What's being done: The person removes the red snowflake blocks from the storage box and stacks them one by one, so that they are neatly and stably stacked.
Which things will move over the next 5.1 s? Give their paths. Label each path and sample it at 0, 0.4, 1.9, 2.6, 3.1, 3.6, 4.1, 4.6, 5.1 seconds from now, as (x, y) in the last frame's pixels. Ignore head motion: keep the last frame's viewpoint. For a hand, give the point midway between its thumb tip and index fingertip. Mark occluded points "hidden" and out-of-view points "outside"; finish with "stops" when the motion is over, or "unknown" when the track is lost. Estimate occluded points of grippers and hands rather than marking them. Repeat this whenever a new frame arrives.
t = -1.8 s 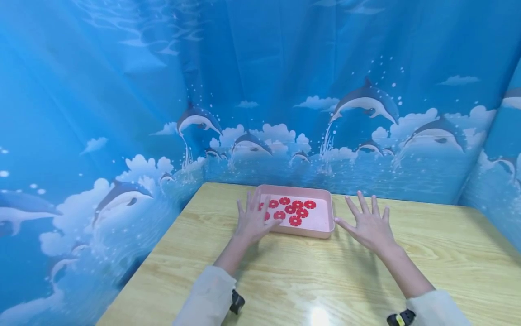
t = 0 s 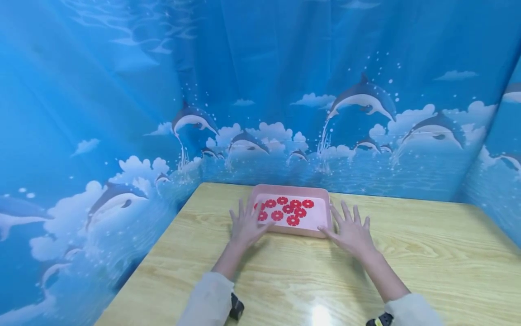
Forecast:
pink plastic tray: (290, 210) (290, 210) (292, 214) (296, 223) (299, 227) (302, 231) (305, 237) (307, 239) (309, 243)
red snowflake block: (308, 204) (308, 204) (309, 208) (314, 214) (316, 219) (320, 223) (325, 228) (326, 230) (328, 233)
red snowflake block: (300, 213) (300, 213) (301, 217) (306, 225) (309, 230) (313, 234) (317, 239) (319, 242) (320, 245)
red snowflake block: (296, 204) (296, 204) (297, 209) (300, 215) (303, 219) (306, 222) (311, 227) (312, 230) (314, 232)
left hand: (268, 211) (259, 210) (257, 218) (258, 226) (260, 232) (263, 236) (266, 241) (266, 244) (268, 247)
right hand: (326, 217) (319, 218) (324, 226) (329, 234) (334, 240) (339, 246) unknown

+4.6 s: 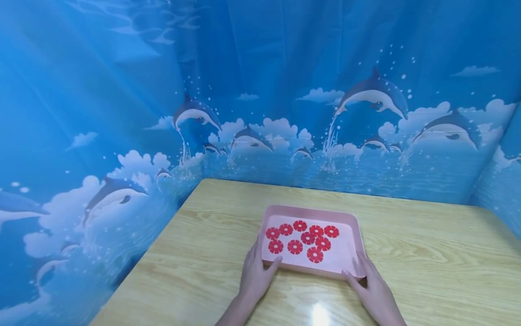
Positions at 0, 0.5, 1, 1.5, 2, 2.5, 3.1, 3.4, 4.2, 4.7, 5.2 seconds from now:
pink plastic tray: (311, 241) (313, 245) (315, 248) (318, 254) (320, 259) stops
red snowflake block: (331, 232) (333, 235) (335, 238) (338, 243) (341, 247) (341, 247) (341, 247) (341, 247) (340, 247) (336, 249) (336, 250)
red snowflake block: (323, 244) (325, 247) (327, 251) (330, 257) (332, 261) stops
red snowflake block: (317, 231) (318, 234) (320, 237) (323, 242) stops
left hand: (269, 245) (270, 248) (271, 253) (273, 259) (274, 264) (267, 248) (267, 233) stops
right hand: (352, 260) (354, 265) (358, 271) unknown

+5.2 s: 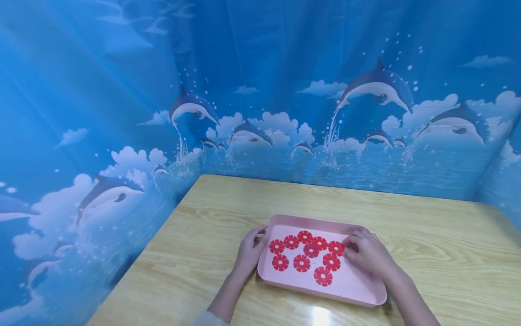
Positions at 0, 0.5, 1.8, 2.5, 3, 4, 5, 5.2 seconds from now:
red snowflake block: (336, 248) (338, 246) (395, 243) (394, 253) stops
right hand: (343, 249) (345, 248) (403, 249) (402, 259) (402, 259) (405, 253) (340, 254) (338, 260)

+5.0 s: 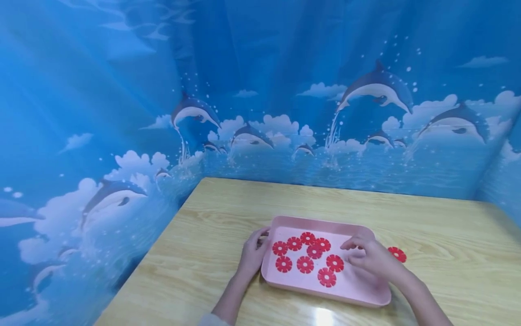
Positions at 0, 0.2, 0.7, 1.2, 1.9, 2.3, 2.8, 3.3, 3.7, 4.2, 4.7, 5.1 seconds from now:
red snowflake block: (335, 264) (335, 264) (335, 263) (335, 263) (335, 260) (335, 260) (346, 254) (368, 249) (388, 248) (400, 246) (398, 249) (398, 252)
right hand: (343, 254) (341, 261) (339, 259) (338, 262) (338, 263) (339, 263) (349, 258) (373, 254) (393, 253) (405, 251) (403, 256) (403, 256)

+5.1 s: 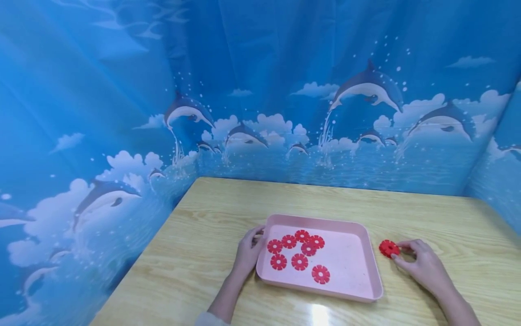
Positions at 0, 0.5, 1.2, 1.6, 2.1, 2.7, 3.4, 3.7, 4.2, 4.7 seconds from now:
right hand: (395, 252) (393, 253) (393, 253) (393, 254) (393, 254) (393, 254) (389, 234) (361, 232) (323, 238) (321, 241)

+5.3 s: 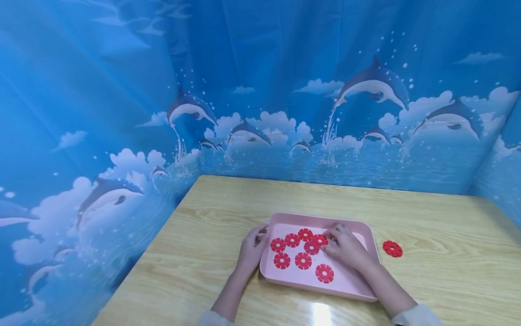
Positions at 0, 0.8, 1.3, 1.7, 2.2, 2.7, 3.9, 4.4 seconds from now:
red snowflake block: (321, 241) (328, 238) (338, 235) (357, 232) (383, 232) (394, 237) (394, 246) (393, 247)
right hand: (322, 242) (330, 239) (342, 237) (363, 235) (387, 235) (397, 241) (397, 251) (396, 250)

